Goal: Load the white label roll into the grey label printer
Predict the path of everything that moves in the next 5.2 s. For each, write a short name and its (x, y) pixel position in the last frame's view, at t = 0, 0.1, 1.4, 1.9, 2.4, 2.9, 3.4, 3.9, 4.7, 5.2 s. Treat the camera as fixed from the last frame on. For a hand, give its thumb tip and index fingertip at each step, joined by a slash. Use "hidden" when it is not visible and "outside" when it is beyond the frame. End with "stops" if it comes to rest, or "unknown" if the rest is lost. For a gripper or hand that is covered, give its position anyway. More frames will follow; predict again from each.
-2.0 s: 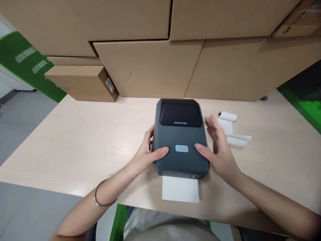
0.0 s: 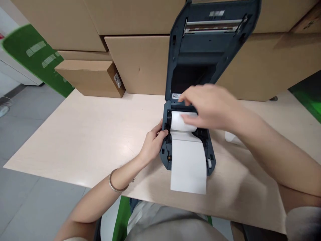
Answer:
wide white label roll: (184, 121) (184, 120) (219, 109) stops
narrow white label roll: hidden hidden (236, 118) (185, 120) (179, 125) (181, 124) stops
left hand: (167, 130)/(171, 121) (167, 130)/(171, 121) (167, 129)/(173, 121) (168, 130)/(170, 119) (167, 130)/(170, 118) (171, 130)/(169, 121) (175, 131)/(168, 120) (188, 159)/(172, 117) (185, 160)/(188, 137) (185, 161)/(193, 150)
right hand: (184, 112)/(183, 102) (183, 124)/(181, 113) (238, 118)/(235, 115) (187, 126)/(180, 122) (193, 145)/(178, 141) (192, 162)/(176, 151) (197, 156)/(182, 147) (194, 153)/(184, 138) (202, 140)/(195, 138) (204, 139)/(197, 138)

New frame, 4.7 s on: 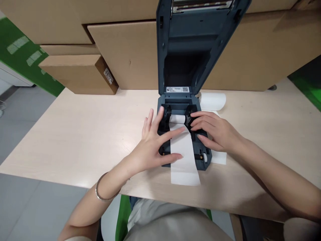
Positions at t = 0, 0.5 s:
left hand: (180, 157)/(183, 133) (180, 157)/(188, 146)

